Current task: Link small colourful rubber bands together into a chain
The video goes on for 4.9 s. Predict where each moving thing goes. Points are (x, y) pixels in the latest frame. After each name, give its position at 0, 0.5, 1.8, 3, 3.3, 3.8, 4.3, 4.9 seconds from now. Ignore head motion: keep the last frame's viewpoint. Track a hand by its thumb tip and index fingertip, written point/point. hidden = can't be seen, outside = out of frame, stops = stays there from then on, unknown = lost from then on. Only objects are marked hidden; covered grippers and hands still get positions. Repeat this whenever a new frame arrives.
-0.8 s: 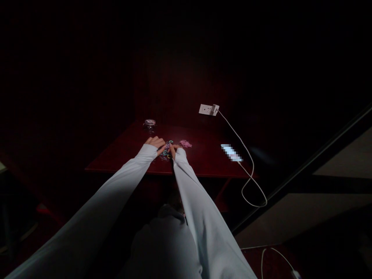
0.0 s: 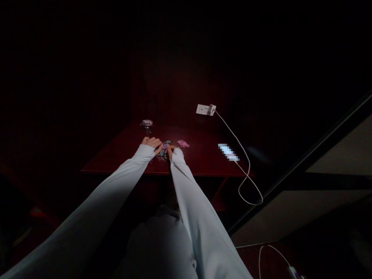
pile of multicoloured rubber bands: (163, 150) (163, 151) (155, 150) (155, 153) (158, 153) stops
left hand: (161, 145)/(160, 148) (162, 145)/(161, 149) (157, 153)/(154, 138) unknown
right hand: (166, 145)/(164, 152) (164, 147)/(163, 150) (161, 136)/(161, 143) (167, 137)/(163, 144) (169, 140)/(165, 147) (163, 143)/(160, 150) (163, 144)/(160, 149) (165, 143)/(162, 146)

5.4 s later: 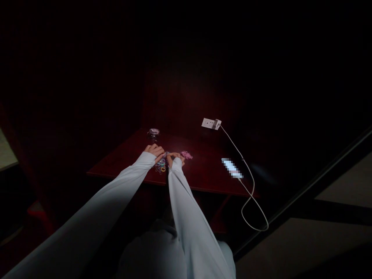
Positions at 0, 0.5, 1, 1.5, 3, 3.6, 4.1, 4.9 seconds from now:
left hand: (162, 153)/(163, 154) (161, 153)/(161, 156) (162, 152)/(162, 156) (162, 152)/(162, 155) (152, 142)/(158, 148) (163, 160)/(166, 154) (162, 158)/(164, 154) (160, 149)/(157, 147)

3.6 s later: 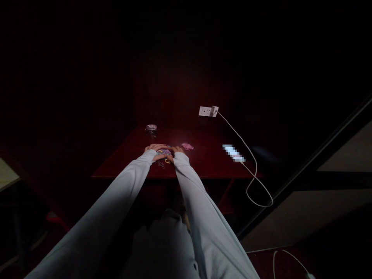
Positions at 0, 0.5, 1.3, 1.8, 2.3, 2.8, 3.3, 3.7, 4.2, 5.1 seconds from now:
left hand: (165, 155)/(167, 148) (163, 153)/(165, 149) (160, 144)/(157, 143) (156, 144)/(155, 142) (157, 147)/(161, 145) (161, 147)/(165, 146) (163, 149)/(166, 144) (167, 148)/(169, 144) (167, 149)/(170, 146) (164, 154)/(165, 152)

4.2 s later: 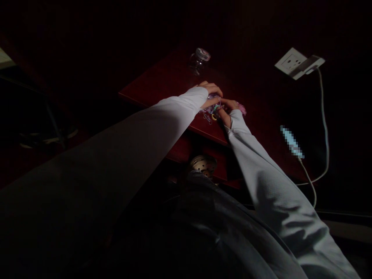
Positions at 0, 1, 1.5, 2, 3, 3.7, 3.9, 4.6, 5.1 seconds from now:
left hand: (217, 101)/(221, 98) (208, 106)/(210, 103) (204, 99)/(209, 102) (207, 94)/(212, 96) (207, 95)/(212, 92) (205, 97)/(208, 99) (208, 99)/(210, 101) (208, 98)/(211, 96) (211, 97)/(211, 98)
right hand: (214, 107)/(214, 101) (210, 114)/(212, 106) unknown

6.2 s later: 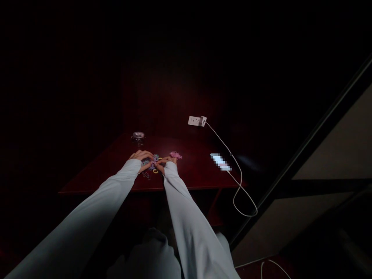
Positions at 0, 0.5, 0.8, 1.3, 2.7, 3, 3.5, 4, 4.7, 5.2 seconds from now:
left hand: (151, 161)/(153, 160) (151, 160)/(153, 162) (150, 159)/(152, 161) (150, 160)/(151, 161) (151, 160)/(152, 163) (151, 159)/(151, 162) (146, 154)/(146, 158) (150, 159)/(150, 162) (142, 153)/(143, 153) (150, 163)/(151, 159)
right hand: (153, 164)/(154, 165) (152, 167)/(152, 166) (149, 166)/(151, 164) (151, 163)/(152, 164) (154, 162)/(154, 164) (155, 161)/(155, 163) (161, 158)/(159, 161) (155, 160)/(155, 162) (161, 158)/(160, 160) (168, 151)/(165, 163)

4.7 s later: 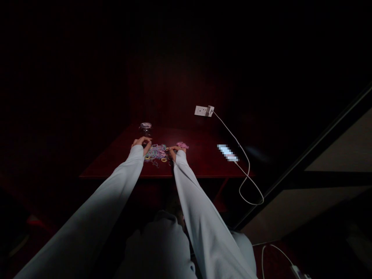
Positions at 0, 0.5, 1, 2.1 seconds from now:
left hand: (151, 143)/(152, 143) (158, 152)/(159, 148) (156, 145)/(154, 145) (154, 141)/(158, 145)
right hand: (169, 148)/(168, 150) (175, 141)/(173, 153) (169, 142)/(167, 154) (170, 148)/(169, 148)

